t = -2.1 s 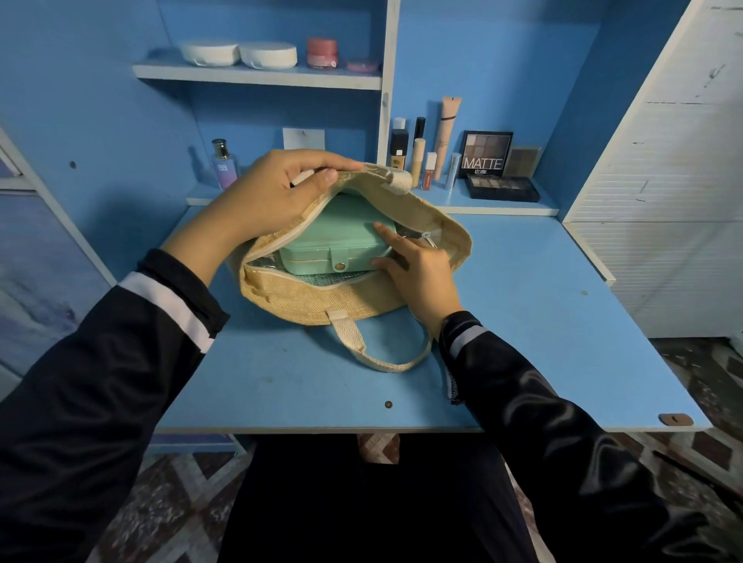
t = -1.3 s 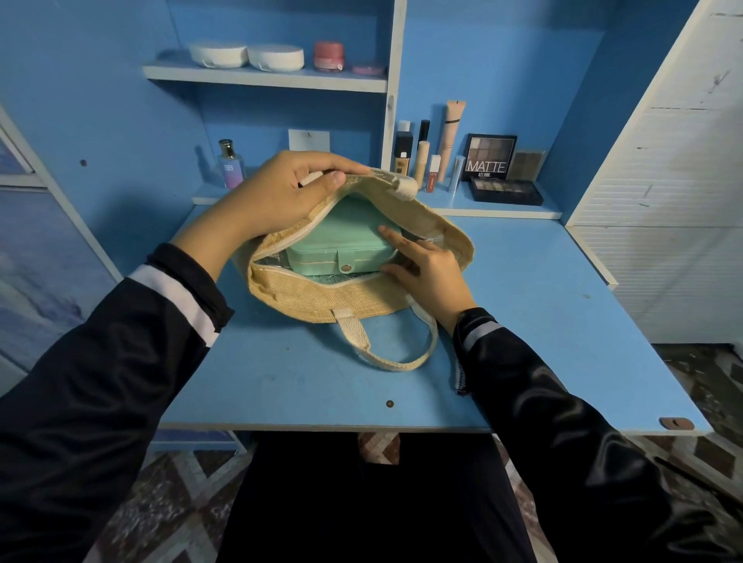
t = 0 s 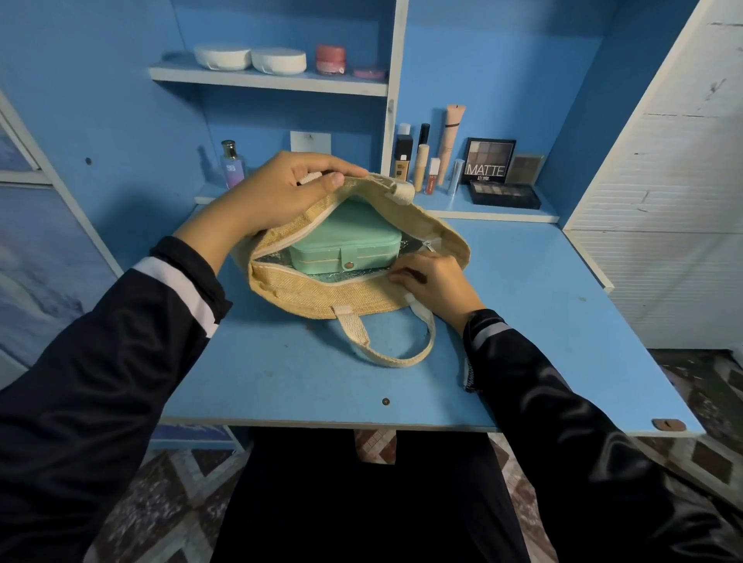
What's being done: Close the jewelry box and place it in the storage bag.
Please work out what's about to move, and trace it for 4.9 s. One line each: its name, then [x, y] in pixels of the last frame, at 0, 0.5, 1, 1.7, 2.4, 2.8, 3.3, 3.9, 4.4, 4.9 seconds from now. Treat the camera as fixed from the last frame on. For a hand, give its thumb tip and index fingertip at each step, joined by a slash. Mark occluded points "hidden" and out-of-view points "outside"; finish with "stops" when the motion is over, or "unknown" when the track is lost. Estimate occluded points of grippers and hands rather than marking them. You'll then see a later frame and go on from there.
tan zippered tote bag: [359, 257] [358, 258] [358, 253] [357, 254] [340, 246] [333, 238] [331, 231] [308, 229] stops
left hand: [344, 178]/[366, 173] [346, 181]/[369, 176] [341, 178]/[367, 166] [341, 180]/[365, 173] [318, 173]/[341, 164] [312, 156]/[332, 140] [336, 183]/[339, 138] [386, 230]/[383, 217] [392, 231]/[393, 213] [391, 231]/[395, 211]
right hand: [396, 272]/[395, 270] [396, 271]/[388, 272] [425, 270]/[416, 274] [381, 259]/[374, 248] [449, 240]/[441, 214] [432, 234]/[431, 196] [415, 227]/[420, 182] [411, 228]/[412, 191] [417, 228]/[412, 190] [414, 228]/[411, 196]

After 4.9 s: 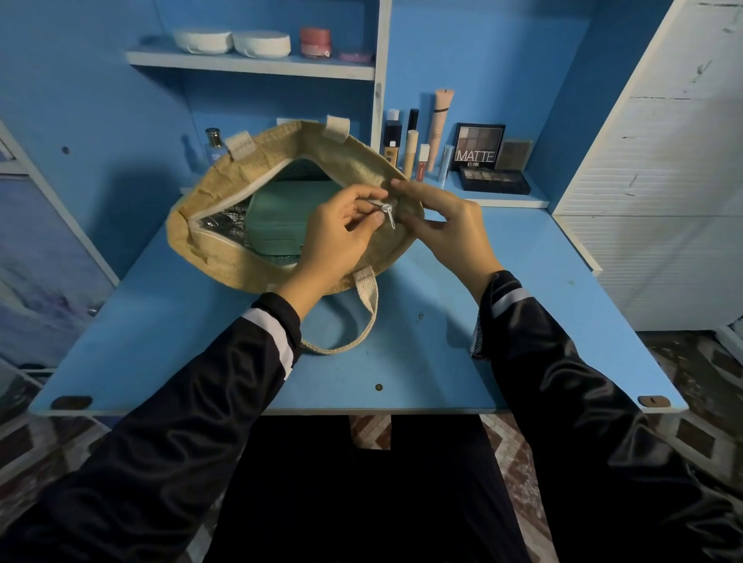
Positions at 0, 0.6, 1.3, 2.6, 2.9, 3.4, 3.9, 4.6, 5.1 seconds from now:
tan zippered tote bag: [295, 214] [279, 212] [274, 219] [276, 223] [278, 228] [275, 230] stops
left hand: [381, 217]/[385, 197] [368, 222]/[371, 196] [381, 232]/[371, 208] [322, 223]/[321, 215] [328, 232]/[329, 225] [327, 233]/[328, 226] [316, 232]/[317, 222] [260, 238]/[257, 225] [186, 240]/[180, 228]
right hand: [404, 214]/[400, 181] [388, 221]/[385, 200] [392, 218]/[387, 210] [394, 218]/[391, 213] [396, 227]/[396, 219] [368, 235]/[365, 218] [373, 224]/[369, 221] [339, 231]/[337, 223] [343, 225]/[341, 224]

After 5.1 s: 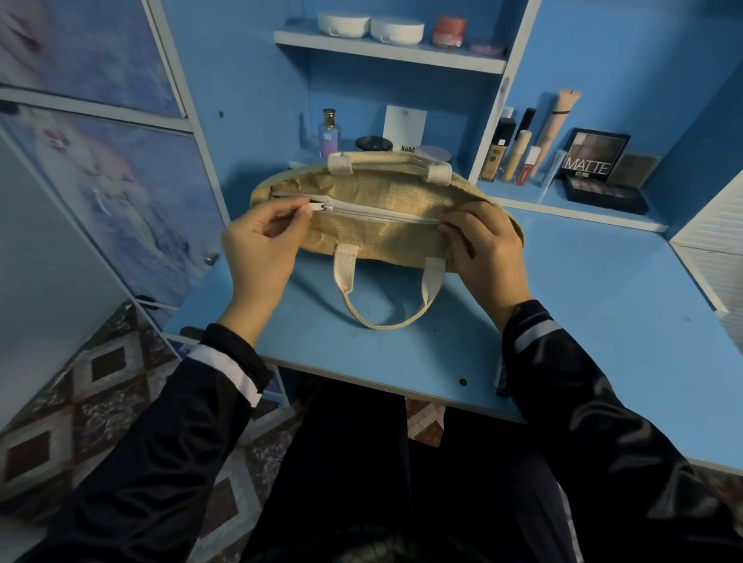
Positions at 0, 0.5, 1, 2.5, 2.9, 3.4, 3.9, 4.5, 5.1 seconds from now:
tan zippered tote bag: [385, 216] [388, 211] [387, 209] [387, 194] [395, 179] [398, 175] [404, 170] [433, 166] [443, 165]
left hand: [309, 208]/[305, 196] [264, 192]/[261, 184] [257, 191]/[256, 186] [275, 173]/[274, 163] [294, 180]/[276, 140] [303, 172]/[284, 119] [314, 194]/[290, 113] [343, 155]/[315, 88] [366, 87]/[333, 47]
right hand: [452, 216]/[449, 215] [453, 207]/[451, 204] [456, 206]/[453, 203] [460, 193]/[458, 184] [479, 174]/[489, 160] [480, 183]/[500, 146] [474, 225]/[505, 153] [521, 192]/[551, 138] [536, 126]/[589, 84]

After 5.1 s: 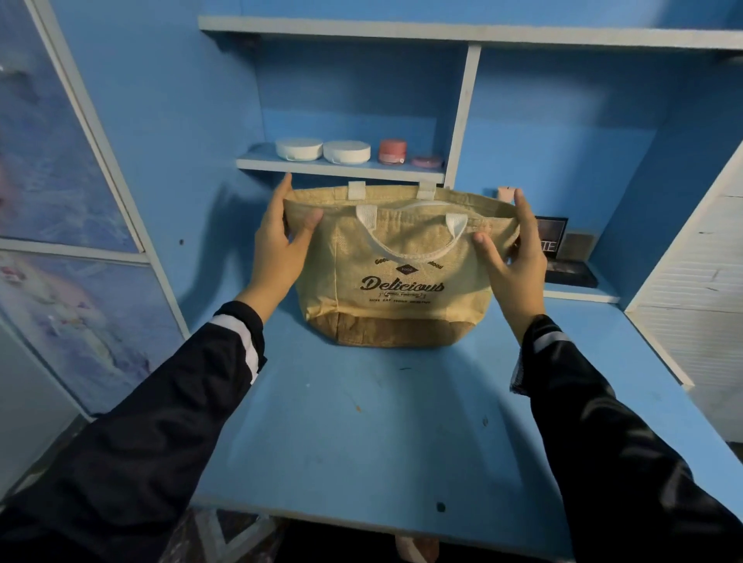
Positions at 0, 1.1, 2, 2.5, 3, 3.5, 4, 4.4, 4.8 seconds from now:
tan zippered tote bag: [398, 269] [402, 265] [423, 273] [472, 289] [562, 287] [571, 281] stops
left hand: [319, 210]/[288, 177] [367, 256]/[305, 200] [391, 270]/[327, 218] [434, 284]/[371, 226] [527, 279]/[471, 219] [532, 270]/[484, 217] [533, 278]/[487, 220] [515, 303]/[478, 243] [515, 295]/[486, 235]
right hand: [476, 232]/[516, 195] [440, 263]/[499, 214] [477, 276]/[522, 222] [528, 293]/[588, 241] [618, 294]/[692, 242] [628, 283]/[687, 234] [634, 291]/[690, 247] [654, 309]/[694, 279] [609, 298]/[669, 254]

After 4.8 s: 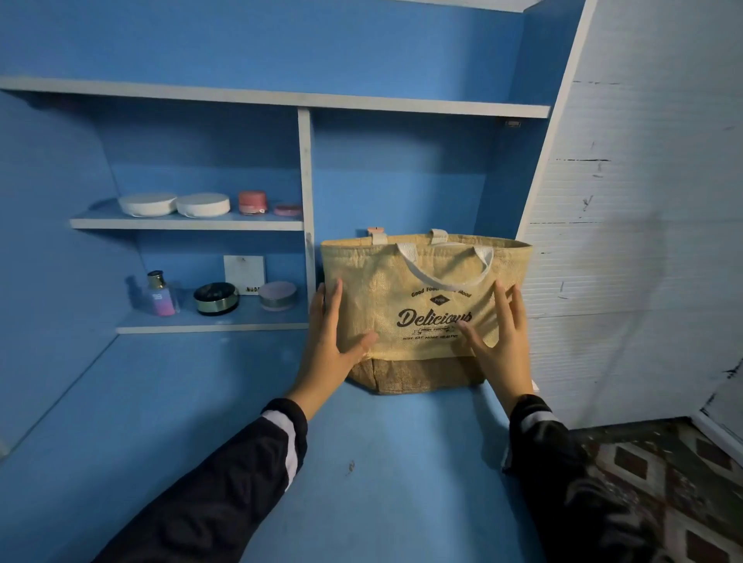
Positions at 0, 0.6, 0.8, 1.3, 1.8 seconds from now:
tan zippered tote bag: [424, 315] [413, 301] [413, 304] [416, 306] [417, 309]
left hand: [375, 332]/[340, 279] [369, 304]/[349, 262] [372, 307]/[348, 265] [369, 313]/[347, 270] [368, 317]/[346, 275]
right hand: [458, 323]/[496, 280] [440, 305]/[467, 262] [440, 308]/[470, 265] [448, 309]/[481, 275] [451, 317]/[480, 281]

